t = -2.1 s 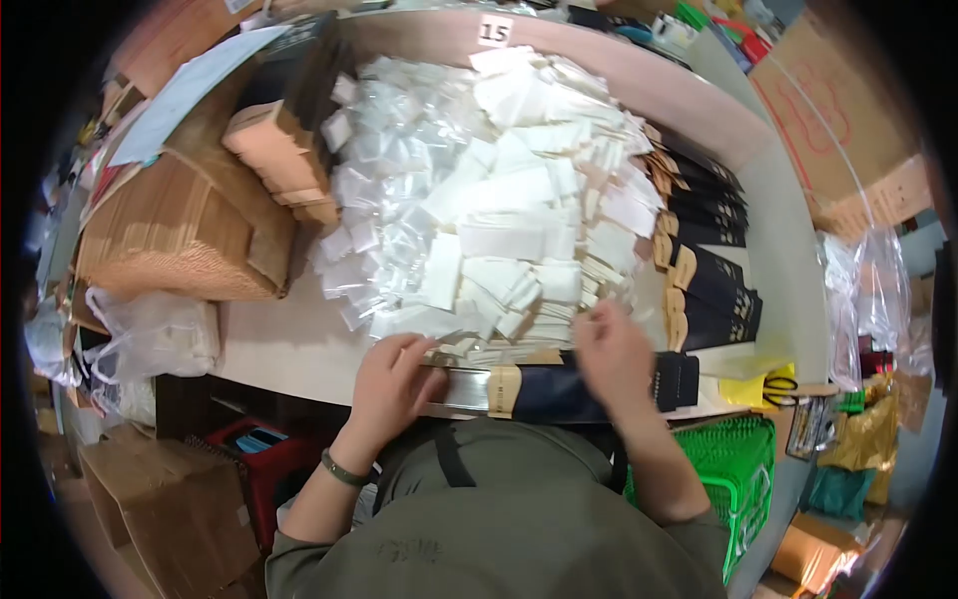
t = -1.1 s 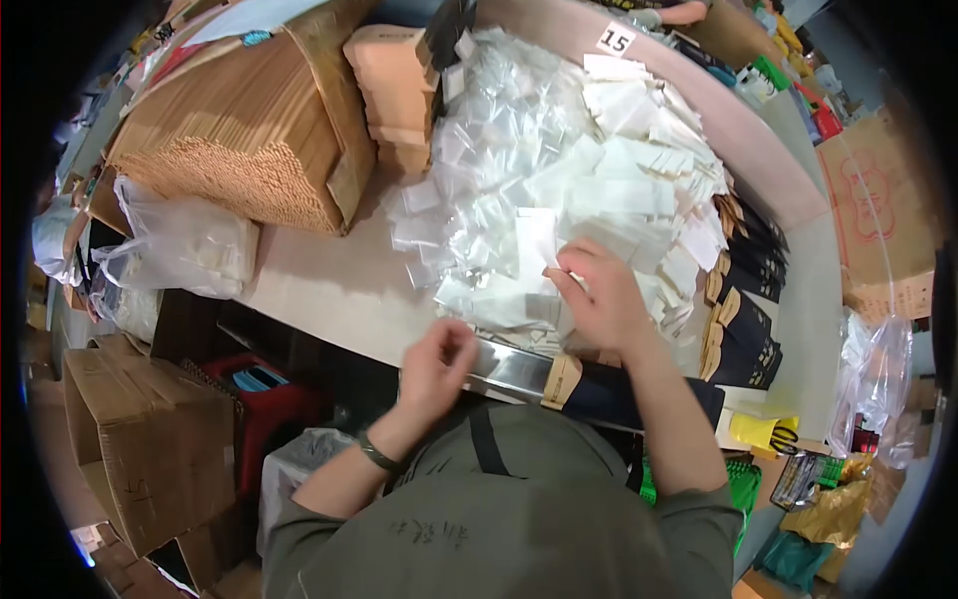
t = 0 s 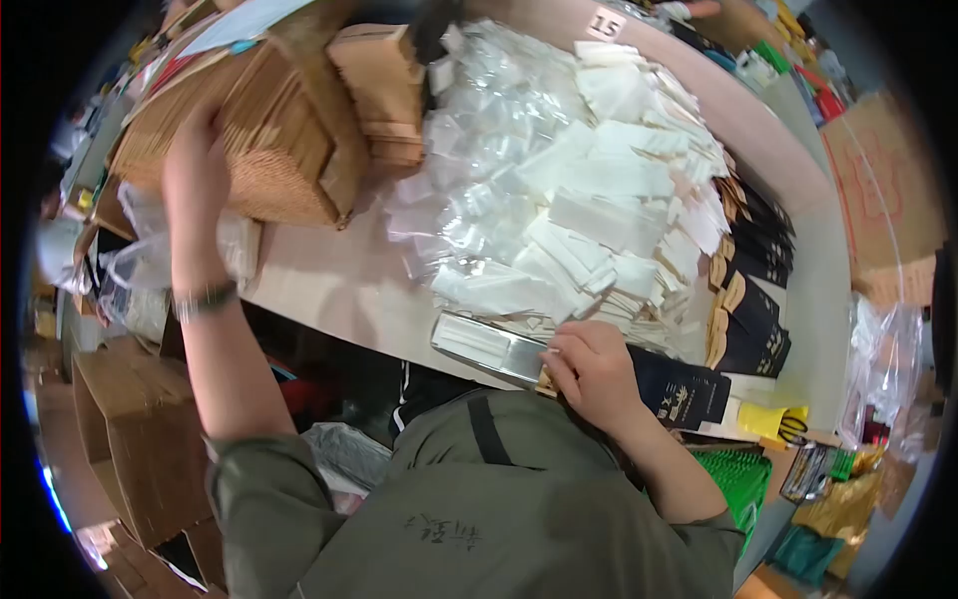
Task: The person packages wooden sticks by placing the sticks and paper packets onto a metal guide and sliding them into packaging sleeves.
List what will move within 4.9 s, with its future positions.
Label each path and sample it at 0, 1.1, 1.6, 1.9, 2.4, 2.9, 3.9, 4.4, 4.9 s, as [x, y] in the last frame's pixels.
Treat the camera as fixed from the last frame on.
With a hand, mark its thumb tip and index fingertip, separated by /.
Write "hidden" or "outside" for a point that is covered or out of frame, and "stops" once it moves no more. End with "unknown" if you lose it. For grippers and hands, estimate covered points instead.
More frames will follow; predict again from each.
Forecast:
metal guide: [516, 356] [535, 357] [630, 453] [540, 347] [525, 373] stops
black and tan paper sleeve: [653, 389] [659, 389] [749, 343] stops
black and tan paper sleeve: hidden hidden [697, 387] [684, 382] [625, 398] [661, 405] stops
white paper packet: hidden hidden hidden hidden hidden hidden [522, 345] [529, 368] [485, 315]
left hand: [221, 117]/[223, 106] [521, 374]/[524, 321] [566, 451]/[584, 419] [494, 373]/[494, 334] [513, 389]/[526, 335] [395, 257]/[391, 239] [395, 181]/[388, 174] [497, 367]/[499, 353] [503, 370]/[505, 350]
right hand: [548, 360]/[556, 349] [566, 396]/[568, 374] [592, 402]/[597, 364] [585, 371]/[606, 376] [566, 337]/[573, 334] [609, 318]/[602, 302] [561, 318]/[557, 319] [572, 335]/[572, 335] [534, 316]/[536, 311]

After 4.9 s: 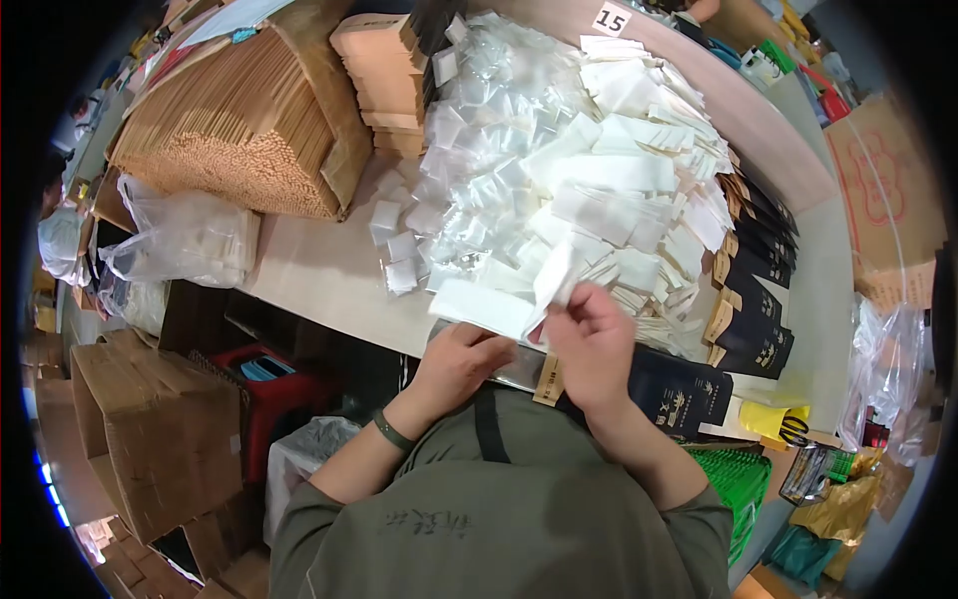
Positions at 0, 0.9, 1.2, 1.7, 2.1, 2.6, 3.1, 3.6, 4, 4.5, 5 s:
metal guide: [524, 370] [524, 370] [524, 370] [524, 370] [524, 370] [524, 370] [518, 333] [552, 323] [537, 332] [548, 361] [547, 360]
black and tan paper sleeve: [644, 392] [644, 392] [644, 392] [644, 392] [644, 392] [642, 391] [650, 394] [757, 341] stops
black and tan paper sleeve: hidden hidden hidden hidden hidden hidden hidden [659, 380] [684, 386] [663, 379] [656, 375]
pair of wooden sticks: hidden hidden hidden hidden [201, 174] [487, 355] hidden hidden hidden hidden hidden
white paper packet: [486, 308] [480, 356] [514, 353] [514, 353] [514, 353] [514, 353] hidden hidden hidden hidden hidden
left hand: [504, 365]/[507, 345] [268, 88]/[255, 91] [286, 85]/[282, 87] [255, 95]/[253, 88] [216, 257]/[222, 252] [422, 334]/[426, 327] [551, 384]/[554, 336] [517, 390]/[514, 358] [498, 366]/[495, 327] [539, 394]/[561, 326] unknown
right hand: [538, 310]/[539, 305] [517, 374]/[494, 343] outside outside [674, 572]/[679, 525] [548, 405]/[558, 376] [552, 385]/[553, 354] [670, 368]/[682, 347] [597, 379]/[616, 374] [563, 362]/[572, 366] [593, 438]/[602, 438]

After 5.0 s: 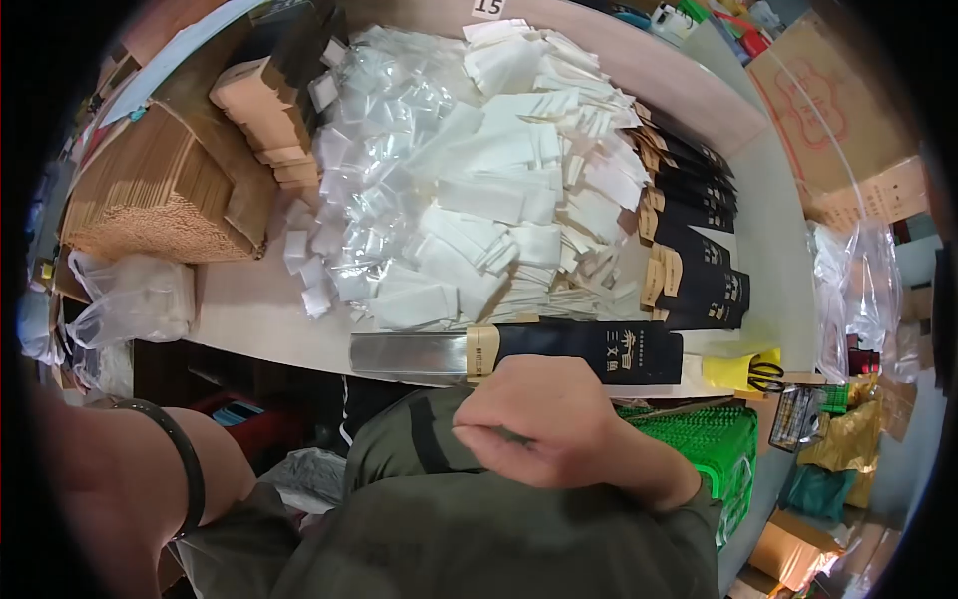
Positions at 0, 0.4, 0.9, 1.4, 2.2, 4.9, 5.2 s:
black and tan paper sleeve: [566, 349] [566, 349] [566, 349] [566, 349] [566, 349] [566, 349] [589, 349]
right hand: [469, 426]/[468, 424] [463, 442]/[469, 436] outside unknown

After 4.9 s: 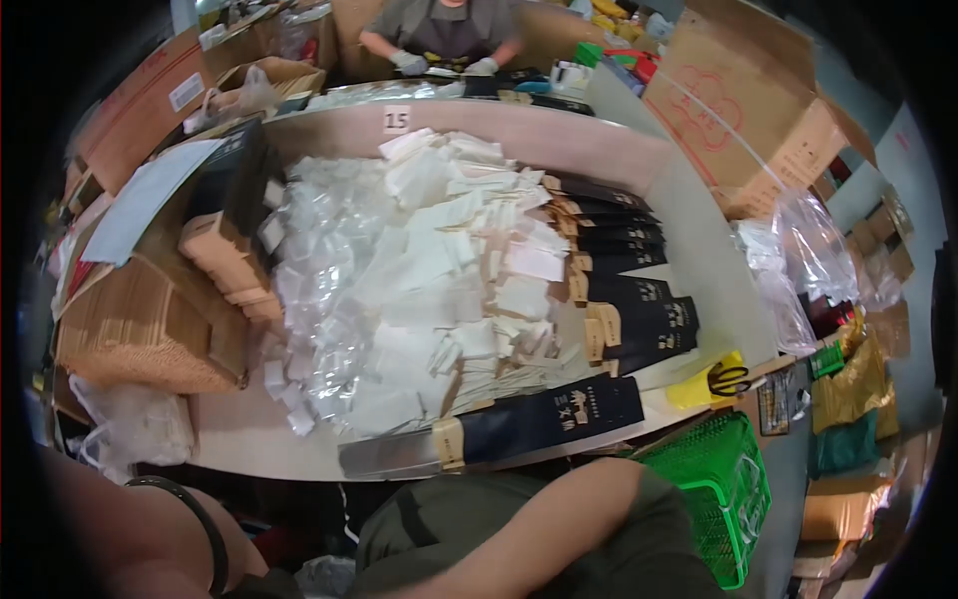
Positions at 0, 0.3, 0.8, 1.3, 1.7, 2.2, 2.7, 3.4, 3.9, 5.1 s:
black and tan paper sleeve: [521, 425] [530, 418] [483, 431] [483, 431] [483, 431] [483, 431] [483, 431] [510, 428] [534, 413] [622, 310]
white paper packet: hidden hidden hidden hidden hidden [369, 399] [360, 452] hidden hidden hidden
right hand: outside [461, 443]/[456, 427] [522, 369]/[528, 355] [527, 345]/[530, 337] [387, 345]/[382, 334] [398, 403]/[398, 397] [370, 454]/[370, 445] [447, 465]/[438, 439] [460, 461]/[440, 445] [451, 418]/[460, 414]

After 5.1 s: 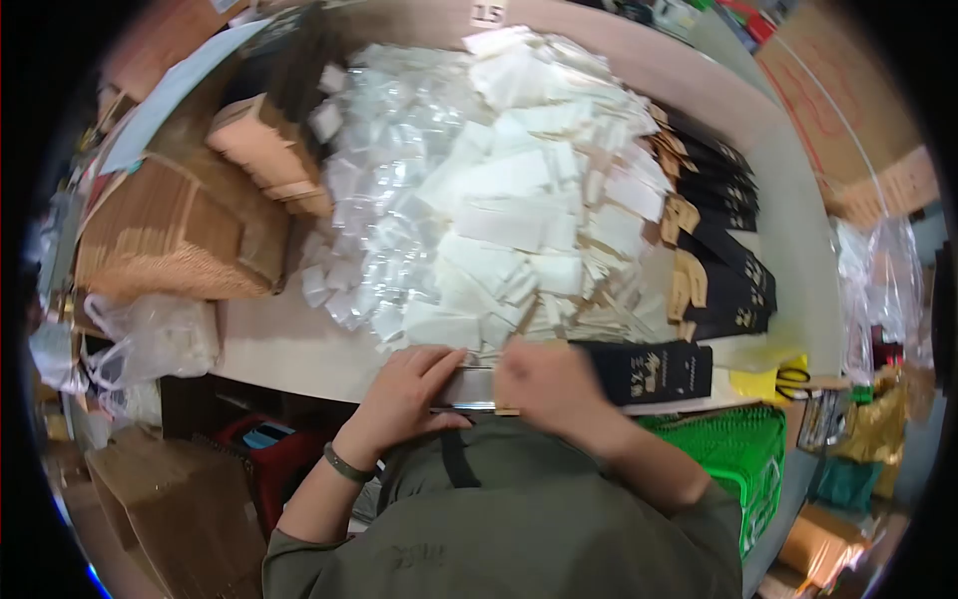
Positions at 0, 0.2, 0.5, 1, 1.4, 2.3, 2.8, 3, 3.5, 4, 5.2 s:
metal guide: [479, 386] [476, 384] [476, 384] [476, 384] [476, 384] [476, 384] [476, 384] [476, 384] [476, 384] [496, 350] [486, 386]
black and tan paper sleeve: [611, 377] [580, 382] [580, 382] [580, 382] [580, 382] [580, 382] [611, 378] [611, 380] [603, 389] hidden [721, 306]
pair of wooden sticks: hidden hidden hidden hidden hidden hidden [150, 242] [412, 389] [459, 373] hidden hidden
white paper packet: hidden hidden hidden hidden [429, 329] [407, 383] [435, 376] [435, 376] hidden hidden hidden
left hand: [451, 402]/[458, 354] [354, 330]/[337, 300] [343, 321]/[328, 299] [336, 326]/[326, 311] [422, 391]/[443, 364] [191, 178]/[186, 169] [165, 314]/[170, 309] [339, 384]/[341, 380] [443, 367]/[440, 353] [467, 412]/[454, 382] [382, 341]/[358, 319]
right hand: [519, 359]/[529, 356] [613, 303]/[621, 297] [531, 320]/[536, 309] [455, 322]/[461, 316] [464, 319]/[470, 311] [422, 388]/[428, 379] [485, 395]/[498, 377] [514, 414]/[520, 390] [501, 408]/[498, 378] [638, 335]/[655, 331] [606, 304]/[616, 300]

